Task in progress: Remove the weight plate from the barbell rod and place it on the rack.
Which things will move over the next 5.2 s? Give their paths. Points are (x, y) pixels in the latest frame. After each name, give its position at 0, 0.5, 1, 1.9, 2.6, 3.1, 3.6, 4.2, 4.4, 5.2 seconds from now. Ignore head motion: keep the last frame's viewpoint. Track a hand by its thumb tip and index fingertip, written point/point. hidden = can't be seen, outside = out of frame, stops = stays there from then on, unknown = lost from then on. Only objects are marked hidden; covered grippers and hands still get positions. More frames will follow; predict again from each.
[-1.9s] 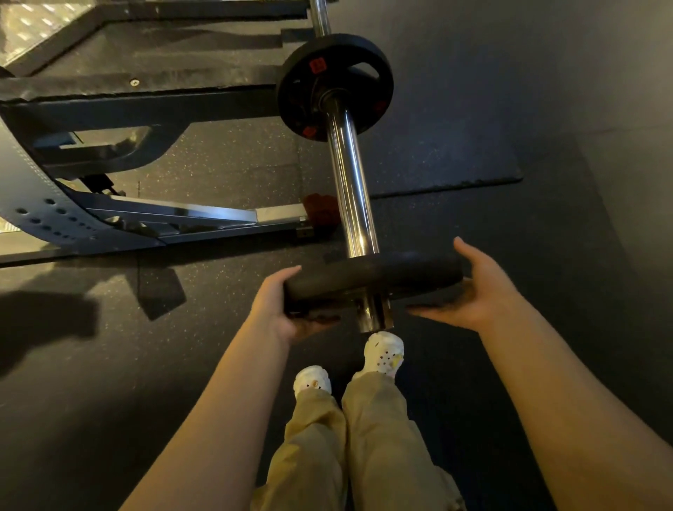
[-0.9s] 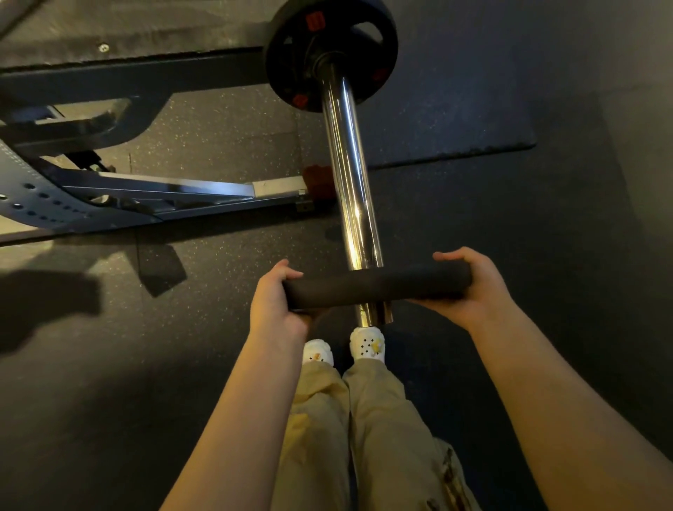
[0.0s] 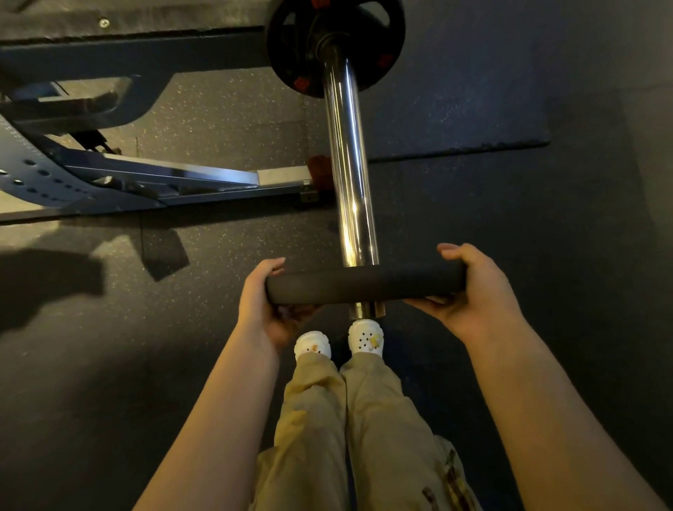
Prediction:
large black weight plate: (366, 283) (368, 288) (370, 293) (371, 310) (373, 323) (364, 319) (353, 357) (207, 457) outside hidden
left hand: (288, 262)/(292, 276) (289, 268)/(294, 280) (291, 276)/(290, 287) (306, 300)/(307, 300) (292, 297)/(308, 309) (258, 301)/(296, 302) (271, 343)/(299, 335) outside/(116, 368) outside unknown
right hand: (437, 252)/(438, 243) (436, 255)/(441, 246) (437, 262)/(446, 256) (427, 289)/(435, 292) (433, 284)/(425, 278) (401, 342)/(408, 289) (385, 392)/(402, 357) (223, 389)/(277, 390) outside unknown

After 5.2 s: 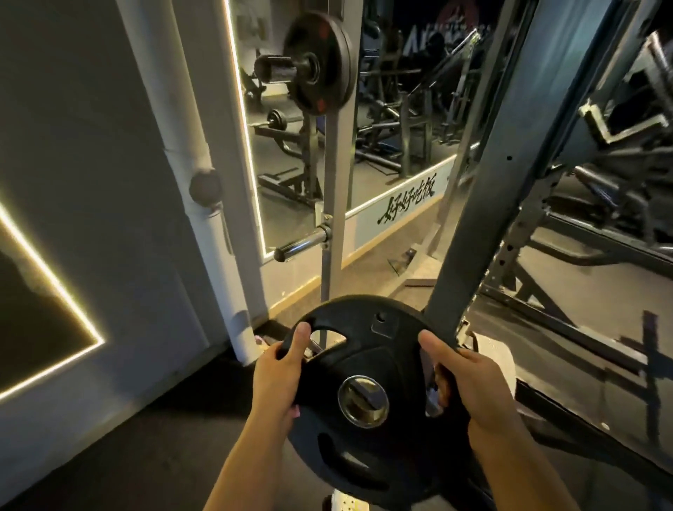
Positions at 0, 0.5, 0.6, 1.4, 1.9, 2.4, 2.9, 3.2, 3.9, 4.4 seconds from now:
large black weight plate: (371, 400) (318, 270) (309, 261) (262, 240) (270, 246) (271, 241) (269, 240) (271, 239) stops
left hand: (306, 320)/(307, 338) (269, 231)/(273, 254) (264, 224)/(267, 247) (240, 220)/(251, 239) (254, 226)/(255, 242) (263, 218)/(270, 241) (258, 224)/(270, 245) (264, 216)/(270, 237) (265, 213)/(265, 229) (271, 208)/(272, 222)
right hand: (420, 340)/(431, 378) (341, 222)/(355, 242) (330, 216)/(345, 237) (267, 209)/(277, 222) (270, 217)/(282, 230) (264, 222)/(277, 230) (263, 220)/(276, 229) (272, 222)/(283, 236) (279, 226)/(286, 232) (285, 234)/(302, 245)

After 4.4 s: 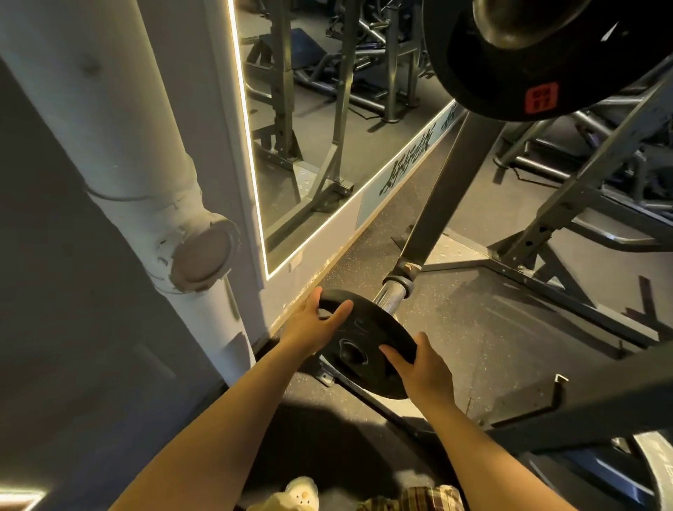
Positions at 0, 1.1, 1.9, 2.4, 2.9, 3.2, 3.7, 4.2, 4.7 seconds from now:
large black weight plate: (361, 346) (369, 343) (373, 336) (381, 340) (365, 333) (374, 336) (361, 329) (375, 330) (376, 331)
left hand: (355, 300)/(333, 297) (369, 313)/(351, 286) (368, 312)/(355, 288) (387, 329)/(389, 286) (348, 282)/(333, 264) (388, 304)/(375, 277) (337, 270)/(329, 260) (364, 288)/(361, 273) (352, 265)/(358, 265)
right hand: (384, 346)/(402, 347) (397, 364)/(411, 360) (401, 355)/(405, 337) (387, 334)/(392, 319) (384, 328)/(399, 327) (408, 367)/(417, 358) (370, 298)/(383, 308) (424, 342)/(427, 347) (363, 291)/(371, 280)

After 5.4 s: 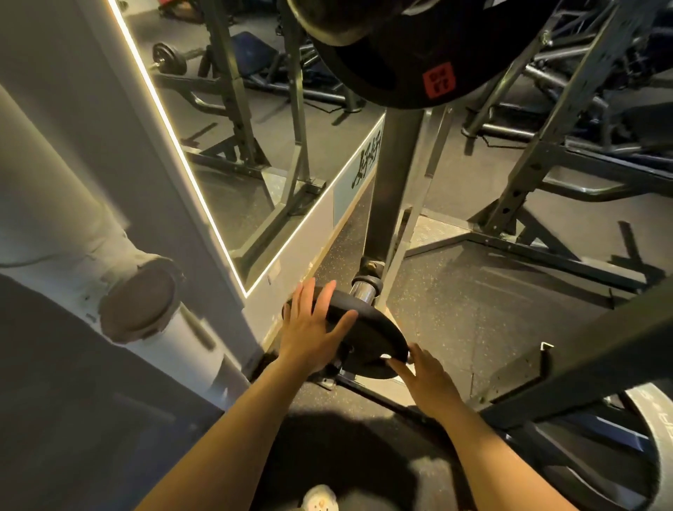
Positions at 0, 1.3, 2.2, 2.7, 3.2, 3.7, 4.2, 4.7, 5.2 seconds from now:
large black weight plate: (352, 335) (351, 329) (352, 321) (349, 322) (354, 317) (350, 319) (356, 315) (350, 310) (359, 309)
left hand: (354, 312)/(332, 280) (337, 294)/(325, 282) (334, 304)/(322, 273) (299, 275)/(303, 288) (347, 286)/(340, 287) (297, 270)/(293, 278) (345, 278)/(340, 267) (320, 266)/(302, 267) (339, 315)/(333, 287)
right hand: (390, 357)/(401, 343) (337, 318)/(349, 292) (390, 336)/(400, 336) (326, 296)/(351, 286) (387, 315)/(396, 320) (338, 285)/(351, 261) (389, 316)/(392, 317) (353, 298)/(363, 274) (394, 325)/(402, 313)

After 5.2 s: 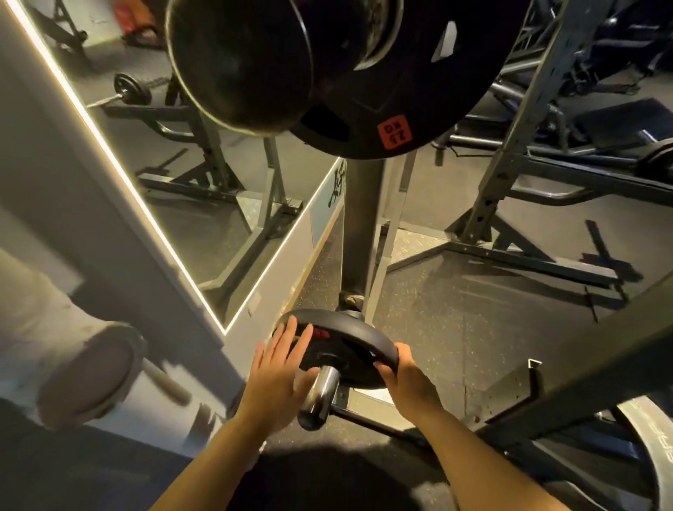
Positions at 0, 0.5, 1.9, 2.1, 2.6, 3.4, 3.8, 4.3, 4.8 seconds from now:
large black weight plate: (339, 350) (339, 350) (338, 341) (341, 342) (338, 343) (339, 339) (349, 327) (347, 327) (341, 331)
left hand: (316, 362)/(309, 329) (333, 350)/(343, 316) (299, 312)/(284, 293) (283, 311)/(266, 306) (296, 302)/(289, 306) (321, 294)/(292, 298) (332, 295)/(309, 280) (337, 311)/(317, 282) (408, 374)/(397, 340)
right hand: (377, 362)/(384, 347) (335, 325)/(341, 308) (375, 346)/(377, 333) (407, 376)/(412, 374) (357, 335)/(368, 328) (374, 330)/(386, 338) (397, 335)/(398, 336) (408, 326)/(403, 330) (493, 433)/(488, 435)

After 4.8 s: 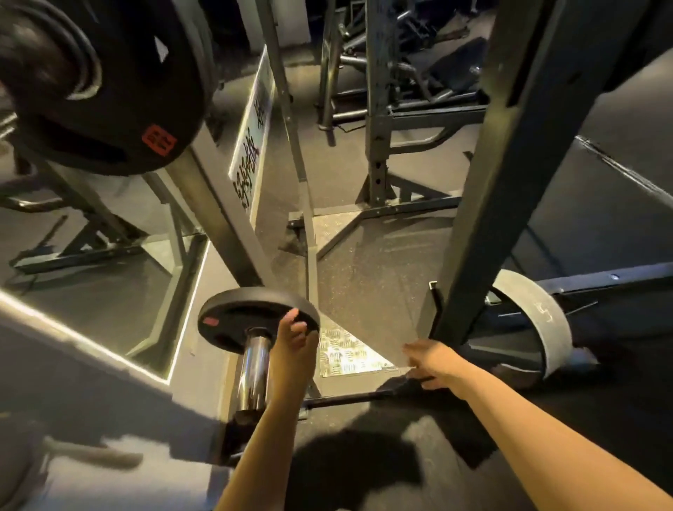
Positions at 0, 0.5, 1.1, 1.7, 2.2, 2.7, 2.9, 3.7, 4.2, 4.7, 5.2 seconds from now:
left hand: (316, 336)/(301, 311) (621, 400)/(618, 389) outside outside outside outside outside outside outside outside outside
right hand: (403, 350)/(405, 355) outside outside outside outside outside outside outside outside outside outside

